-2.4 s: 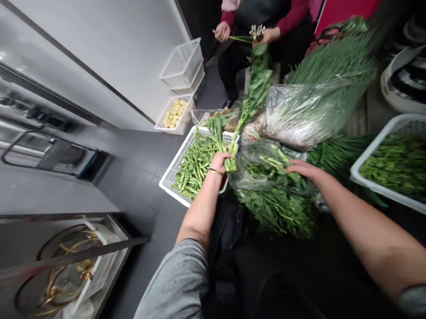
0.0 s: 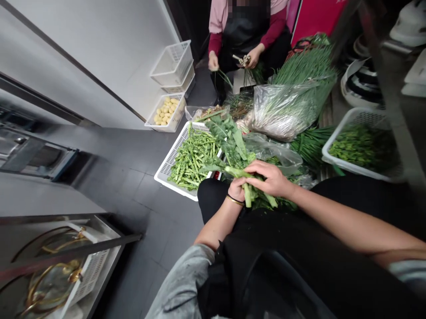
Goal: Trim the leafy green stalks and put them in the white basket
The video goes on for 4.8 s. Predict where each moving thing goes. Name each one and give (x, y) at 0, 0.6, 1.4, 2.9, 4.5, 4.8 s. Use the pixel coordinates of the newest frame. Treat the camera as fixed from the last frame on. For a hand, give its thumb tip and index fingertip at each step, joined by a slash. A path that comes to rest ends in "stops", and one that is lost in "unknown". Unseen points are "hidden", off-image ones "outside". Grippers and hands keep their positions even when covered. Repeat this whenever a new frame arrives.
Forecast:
bunch of leafy green stalks: (237, 164) (222, 162) (233, 180) (237, 175) (225, 162) (240, 172)
right hand: (246, 179)/(240, 175) (262, 218)/(251, 217) (250, 177)/(251, 177) (249, 164)/(254, 169) (237, 176)/(243, 176) (257, 168)/(260, 171)

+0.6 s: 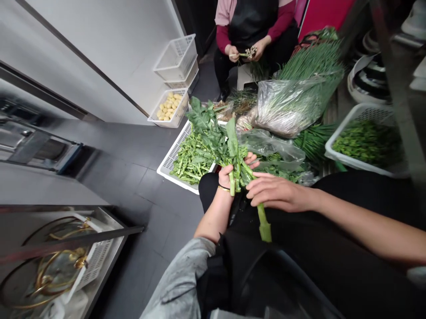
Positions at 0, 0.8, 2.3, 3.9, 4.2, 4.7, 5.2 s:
bunch of leafy green stalks: (225, 152) (235, 171) (240, 166) (228, 153) (243, 163) (234, 161) (243, 162)
left hand: (234, 162)/(245, 161) (246, 178)/(248, 177) (253, 173)/(251, 171) unknown
right hand: (264, 205)/(253, 204) (253, 168)/(254, 168) (252, 155)/(257, 161) (240, 166)/(246, 167) (260, 158)/(263, 162) (258, 171)/(254, 169) (257, 147)/(262, 153)

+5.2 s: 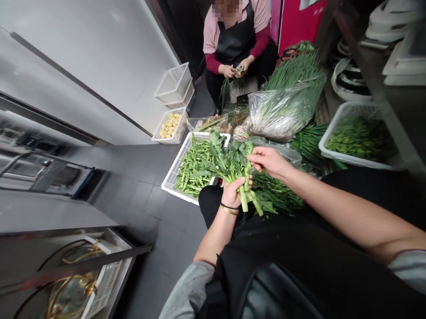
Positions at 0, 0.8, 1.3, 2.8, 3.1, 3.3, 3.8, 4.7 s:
bunch of leafy green stalks: (234, 170) (229, 172) (225, 168) (176, 151) (167, 154) (236, 170) (212, 168) (238, 173)
left hand: (246, 178)/(247, 177) (241, 177)/(245, 178) (247, 183)/(242, 180) (195, 157)/(189, 156) (188, 157)/(185, 158) (247, 180)/(252, 179) (227, 171)/(230, 168) (251, 183)/(253, 182)
right hand: (245, 155)/(251, 160) (247, 165)/(254, 170) (249, 152)/(256, 162) (259, 196)/(261, 198) (254, 188)/(253, 188) (245, 168)/(247, 172) (279, 204)/(271, 199) (244, 170)/(251, 174)

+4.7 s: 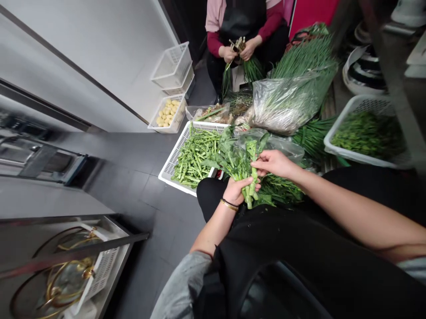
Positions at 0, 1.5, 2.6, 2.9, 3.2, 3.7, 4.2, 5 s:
bunch of leafy green stalks: (241, 167) (226, 170) (223, 170) (220, 170) (217, 166) (189, 138) (244, 162) (233, 171)
left hand: (254, 178)/(256, 176) (240, 180)/(242, 174) (249, 183)/(247, 181) (251, 189)/(247, 183) (241, 176)/(243, 176) (205, 139)/(204, 142) (244, 174)/(252, 174) (227, 181)/(233, 177)
right hand: (247, 164)/(254, 168) (254, 168)/(264, 171) (256, 179)/(268, 182) (254, 154)/(262, 162) (247, 172)/(250, 178) (262, 184)/(260, 183) (256, 163)/(254, 162) (263, 195)/(254, 182)

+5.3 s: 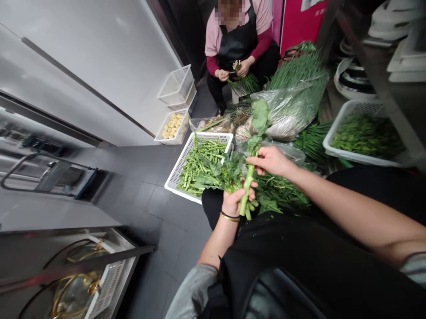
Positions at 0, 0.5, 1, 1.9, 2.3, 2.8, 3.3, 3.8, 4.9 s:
bunch of leafy green stalks: (241, 175) (240, 174) (243, 174) (247, 180) (241, 176) (242, 175) (203, 152) (226, 156) (251, 175)
left hand: (247, 190)/(251, 185) (240, 187)/(243, 185) (243, 179)/(245, 178) (255, 189)/(255, 185) (244, 186)/(244, 181) (245, 180)/(246, 177) (212, 150)/(211, 149) (235, 157)/(234, 159) (259, 179)/(254, 178)
right hand: (244, 160)/(251, 166) (250, 163)/(254, 167) (263, 182)/(260, 182) (263, 168)/(270, 177) (273, 194)/(280, 189) (259, 172)/(266, 175) (257, 188)/(269, 193) (244, 163)/(246, 165) (261, 159)/(265, 172)

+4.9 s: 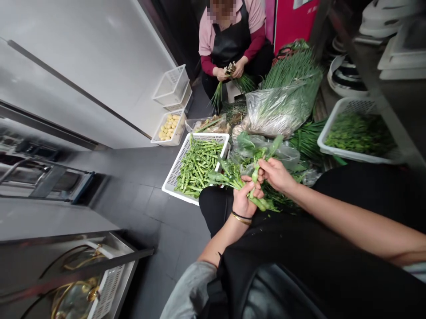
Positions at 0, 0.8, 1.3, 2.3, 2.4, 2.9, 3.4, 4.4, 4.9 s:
bunch of leafy green stalks: (246, 177) (246, 182) (250, 179) (179, 152) (191, 151) (233, 168) (234, 172) (235, 182) (244, 182)
left hand: (254, 181)/(250, 180) (247, 183)/(250, 189) (259, 186)/(259, 183) (192, 144)/(192, 148) (203, 148)/(202, 153) (242, 168)/(242, 169) (248, 175)/(245, 176) unknown
right hand: (256, 161)/(260, 173) (273, 168)/(271, 175) (260, 163)/(264, 174) (285, 204)/(283, 194) (274, 193)/(272, 182) (245, 164)/(255, 169) (246, 170)/(255, 177) (252, 181)/(265, 187) (264, 193)/(263, 187)

